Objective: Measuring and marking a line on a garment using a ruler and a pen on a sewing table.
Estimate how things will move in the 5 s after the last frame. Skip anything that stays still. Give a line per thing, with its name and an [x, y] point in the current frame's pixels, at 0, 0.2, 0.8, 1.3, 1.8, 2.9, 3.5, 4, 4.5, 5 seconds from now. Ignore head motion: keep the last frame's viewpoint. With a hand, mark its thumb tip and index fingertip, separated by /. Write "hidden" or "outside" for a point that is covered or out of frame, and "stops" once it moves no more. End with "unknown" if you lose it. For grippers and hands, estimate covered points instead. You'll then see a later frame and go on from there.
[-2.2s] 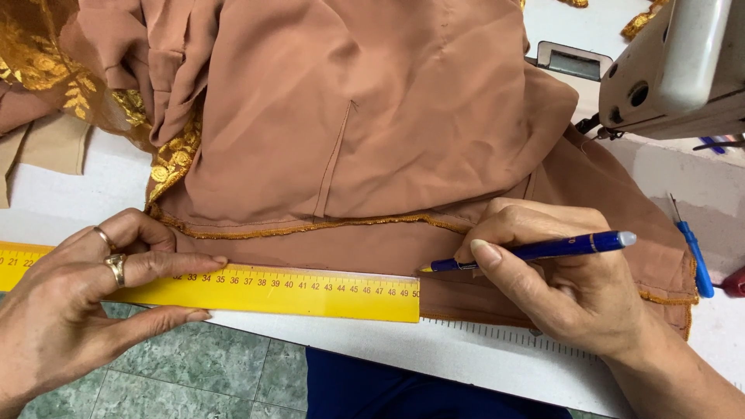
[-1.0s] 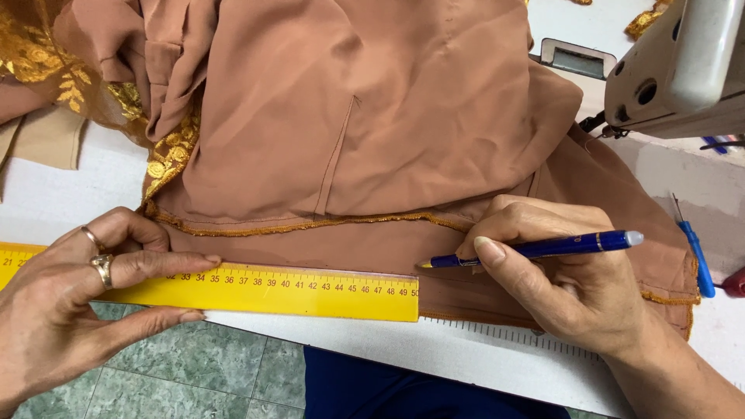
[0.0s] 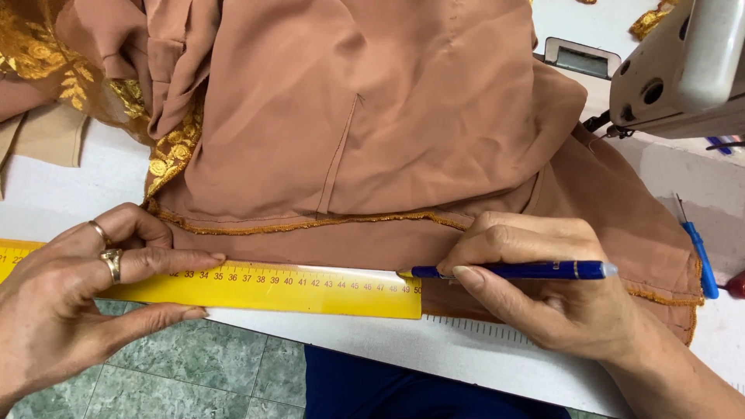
blue pen: [510, 270] [512, 273] [524, 261] [523, 264] [514, 275] [507, 278] [516, 254] [499, 260] [497, 259] [483, 251]
right hand: [460, 272]/[446, 275] [461, 270]/[450, 277] [473, 256]/[461, 264] [469, 260]/[457, 268] [462, 274]/[453, 281] [456, 275]/[447, 282] [468, 253]/[447, 252] [450, 262]/[436, 262] [452, 261]/[434, 261] [443, 252]/[421, 254]

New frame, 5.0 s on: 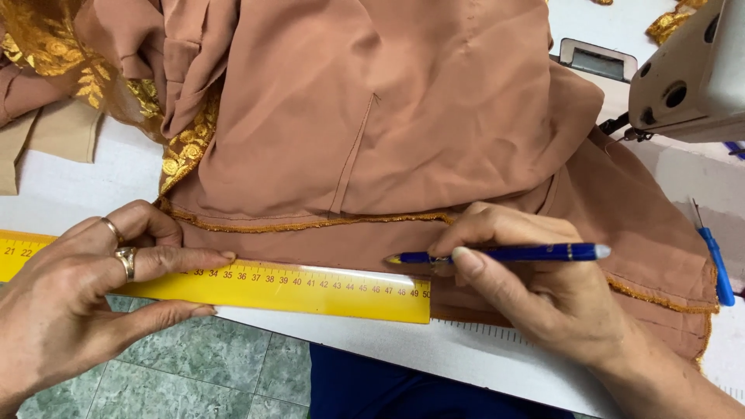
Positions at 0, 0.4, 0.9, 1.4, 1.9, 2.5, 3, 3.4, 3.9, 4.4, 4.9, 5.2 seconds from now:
blue pen: [501, 254] [505, 254] [497, 272] [519, 268] [504, 257] [490, 266] [491, 266] [489, 265] [487, 265] [483, 267] [474, 269] [511, 265]
right hand: [459, 254]/[436, 256] [464, 252]/[443, 258] [452, 274]/[436, 276] [467, 263]/[455, 273] [462, 255]/[439, 254] [450, 267]/[431, 269] [450, 267]/[431, 266] [449, 263]/[430, 266] [450, 266]/[429, 264] [443, 271]/[425, 269] [433, 273]/[417, 271] [463, 260]/[447, 270]

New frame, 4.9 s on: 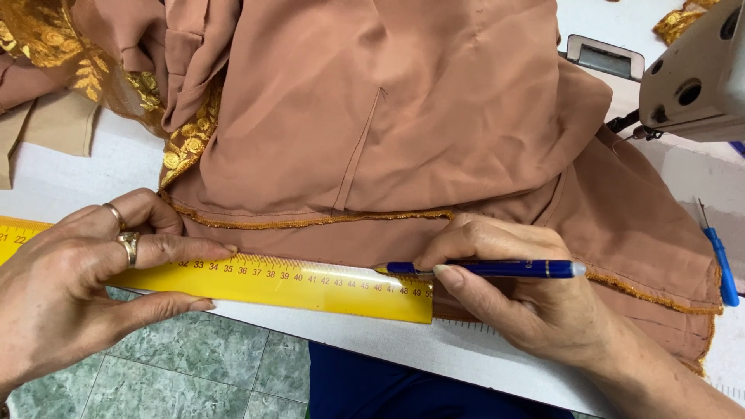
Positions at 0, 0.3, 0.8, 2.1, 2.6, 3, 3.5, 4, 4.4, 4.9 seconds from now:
yellow ruler: [232, 277] [231, 277] [173, 253] [165, 264] [167, 263] [167, 263] [170, 265] [170, 263] [169, 264] [163, 270]
blue pen: [482, 268] [521, 264] [495, 216] [469, 237] [470, 233] [470, 233] [457, 258] [449, 263] [459, 260] [461, 252]
left hand: [196, 311]/[228, 240] [198, 310]/[228, 239] [131, 285]/[153, 211] [137, 292]/[166, 229] [135, 290]/[165, 225] [135, 291]/[165, 225] [138, 292]/[170, 228] [137, 291]/[167, 226] [140, 291]/[167, 225] [129, 296]/[158, 232]
right hand: [441, 272]/[423, 270] [472, 259]/[454, 269] [449, 221]/[426, 204] [418, 239]/[409, 237] [419, 239]/[410, 234] [417, 237]/[411, 235] [404, 263]/[394, 259] [398, 268]/[388, 264] [403, 262]/[404, 271] [407, 255]/[402, 257]

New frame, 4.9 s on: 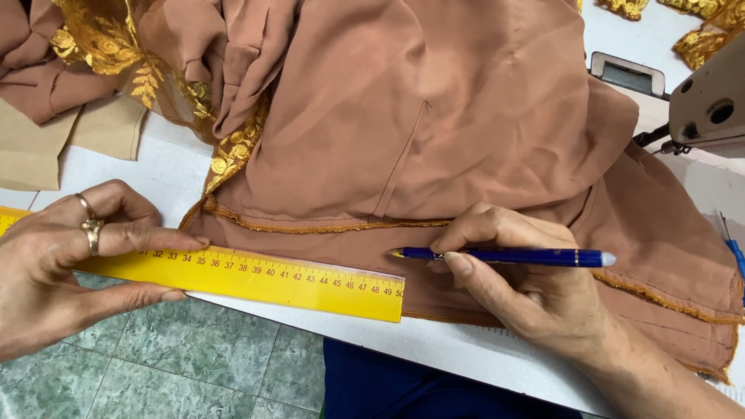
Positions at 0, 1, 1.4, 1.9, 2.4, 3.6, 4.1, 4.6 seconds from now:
blue pen: [504, 255] [516, 250] [512, 254] [509, 260] [517, 257] [481, 237] [477, 242] [468, 252]
right hand: [452, 258]/[444, 259] [460, 249]/[451, 254] [460, 253]/[455, 263] [455, 259]/[451, 269] [463, 257]/[459, 270] [427, 242]/[417, 244] [424, 246]/[413, 252] [416, 258]/[408, 259]

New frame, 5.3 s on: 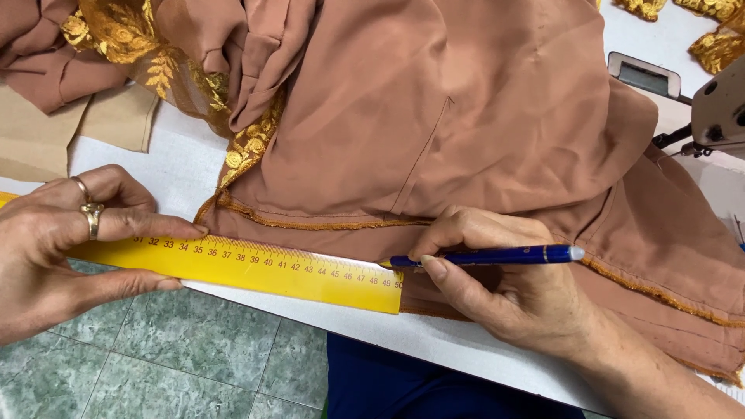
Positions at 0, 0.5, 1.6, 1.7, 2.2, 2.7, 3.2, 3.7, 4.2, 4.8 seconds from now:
blue pen: [483, 256] [510, 245] [465, 225] [463, 227] [464, 227] [460, 234] [462, 244] [465, 246] [455, 243] [451, 241]
right hand: [430, 261]/[424, 262] [453, 247]/[448, 259] [419, 230]/[404, 232] [417, 234]/[403, 232] [419, 234]/[406, 232] [413, 239]/[402, 238] [412, 247]/[399, 252] [412, 246]/[404, 255] [405, 250]/[393, 241] [411, 247]/[393, 238]

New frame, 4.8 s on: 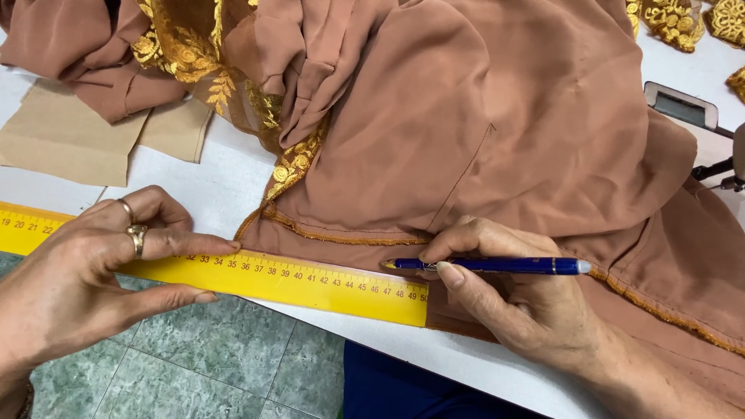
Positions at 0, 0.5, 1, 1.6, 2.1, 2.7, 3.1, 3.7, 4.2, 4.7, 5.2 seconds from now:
yellow ruler: [231, 272] [228, 277] [243, 341] outside outside outside [231, 219] [241, 199] [205, 289] [211, 301] outside
blue pen: [487, 265] [490, 268] [540, 344] outside outside [579, 308] [449, 268] [501, 279] [503, 373] [542, 281] [546, 254]
brown garment with gold lace: [482, 169] [482, 169] [482, 169] [482, 169] [482, 169] [482, 169] [516, 138] [544, 140] [549, 187] [604, 233] [604, 233]
left hand: [202, 303]/[231, 238] [199, 305]/[229, 245] [225, 386]/[247, 307] outside outside [207, 408]/outside [287, 232]/[215, 170] [258, 225]/[194, 170] [259, 279]/[205, 290] [263, 278]/[193, 289] outside
right hand: [448, 270]/[427, 258] [451, 272]/[430, 260] [479, 348]/[450, 311] outside outside [592, 324]/[524, 338] [444, 294]/[400, 290] [482, 336]/[449, 300] outside/[449, 401] [489, 312]/[439, 312] [548, 271]/[453, 212]

